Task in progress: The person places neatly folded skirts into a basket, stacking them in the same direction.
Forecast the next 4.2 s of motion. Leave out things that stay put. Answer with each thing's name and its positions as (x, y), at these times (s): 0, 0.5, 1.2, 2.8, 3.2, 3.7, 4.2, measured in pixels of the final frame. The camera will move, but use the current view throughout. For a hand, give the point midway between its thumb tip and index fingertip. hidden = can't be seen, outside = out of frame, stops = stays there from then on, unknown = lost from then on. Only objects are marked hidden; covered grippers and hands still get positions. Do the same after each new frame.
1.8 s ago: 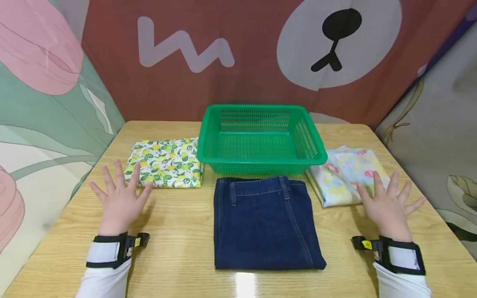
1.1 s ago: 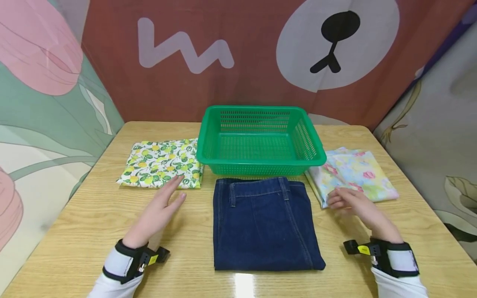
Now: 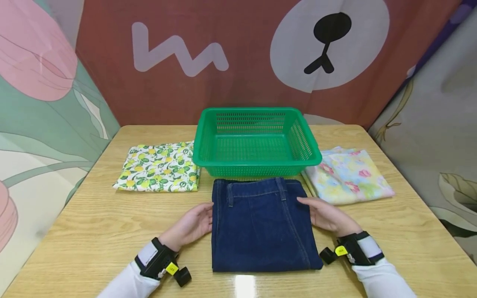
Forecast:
folded dark blue denim skirt: (263, 225) (262, 225) (260, 223) (263, 195) (264, 166) (263, 123) hidden
left hand: (223, 204) (237, 208) (228, 200) (228, 189) (225, 165) (223, 127) unknown

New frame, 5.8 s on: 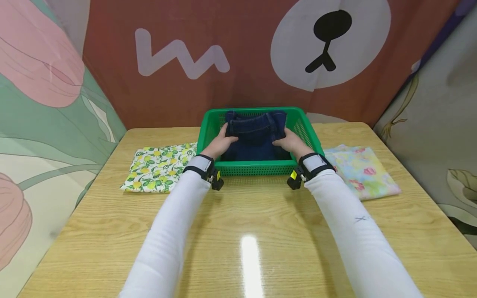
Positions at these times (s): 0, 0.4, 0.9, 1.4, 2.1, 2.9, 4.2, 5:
left hand: (233, 129) (236, 134) (236, 145) (232, 131) (228, 157) (220, 180) (225, 215) (223, 213)
right hand: (282, 133) (283, 137) (284, 134) (286, 130) (296, 146) (307, 171) (297, 219) (297, 219)

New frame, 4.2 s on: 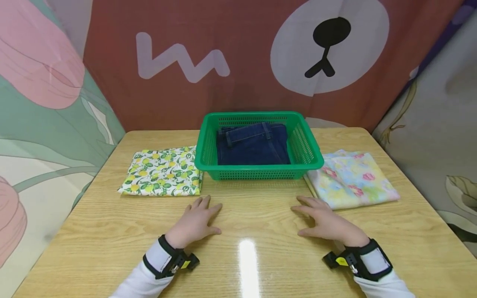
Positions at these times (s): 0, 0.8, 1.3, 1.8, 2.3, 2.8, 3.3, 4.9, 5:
folded lemon-print skirt: (162, 171) (162, 171) (162, 171) (162, 171) (163, 172) (163, 172) (158, 182) (195, 219) (200, 219)
left hand: (223, 219) (221, 217) (206, 187) (185, 174) (183, 174) (184, 175) (178, 185) (218, 225) (222, 225)

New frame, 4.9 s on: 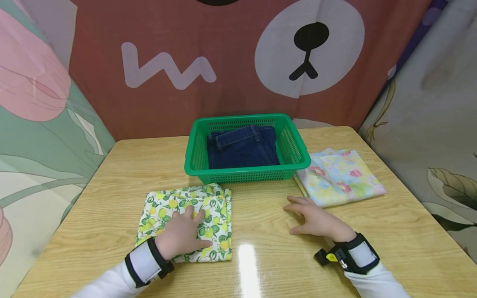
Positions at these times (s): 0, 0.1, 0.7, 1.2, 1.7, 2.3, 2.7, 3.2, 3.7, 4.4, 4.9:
folded lemon-print skirt: (186, 223) (191, 223) (220, 221) (237, 219) (246, 218) (246, 219) (246, 219) (246, 219) (247, 218) (252, 219) (253, 220)
left hand: (210, 228) (215, 228) (243, 225) (260, 223) (270, 222) (246, 207) (221, 199) (208, 197) (218, 201) (224, 203) (227, 207)

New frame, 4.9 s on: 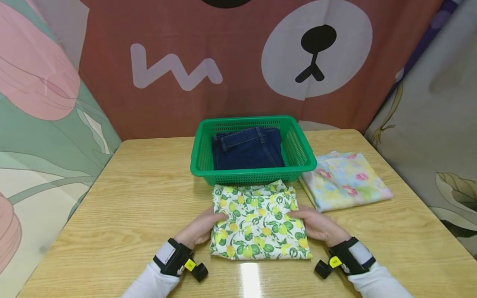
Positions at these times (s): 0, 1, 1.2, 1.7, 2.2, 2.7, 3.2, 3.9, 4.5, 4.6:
folded lemon-print skirt: (258, 222) (258, 218) (259, 218) (259, 215) (260, 215) (257, 191) (254, 141) (254, 143) (253, 154) (253, 154)
left hand: (231, 208) (228, 204) (228, 203) (227, 202) (228, 197) (225, 181) (220, 145) (224, 144) (221, 155) (219, 156)
right hand: (285, 208) (286, 205) (288, 202) (287, 199) (286, 194) (291, 174) (290, 130) (283, 135) (285, 147) (287, 148)

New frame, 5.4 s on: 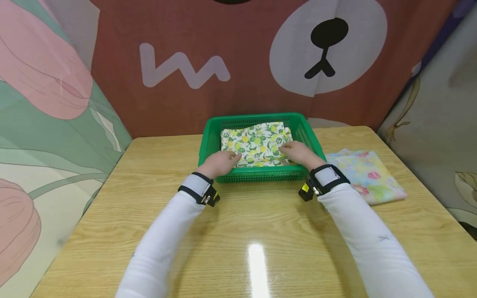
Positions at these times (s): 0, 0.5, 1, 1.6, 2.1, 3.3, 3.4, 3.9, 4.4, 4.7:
folded pastel floral skirt: (363, 176) (363, 176) (363, 176) (363, 176) (363, 176) (363, 176) (363, 176) (357, 182) (360, 205) (355, 213)
left hand: (242, 158) (234, 162) (218, 178) (203, 193) (207, 211) (206, 219) stops
right hand: (282, 147) (290, 156) (306, 173) (321, 193) (320, 213) (343, 178) (343, 179) (348, 189) (349, 214) (341, 222)

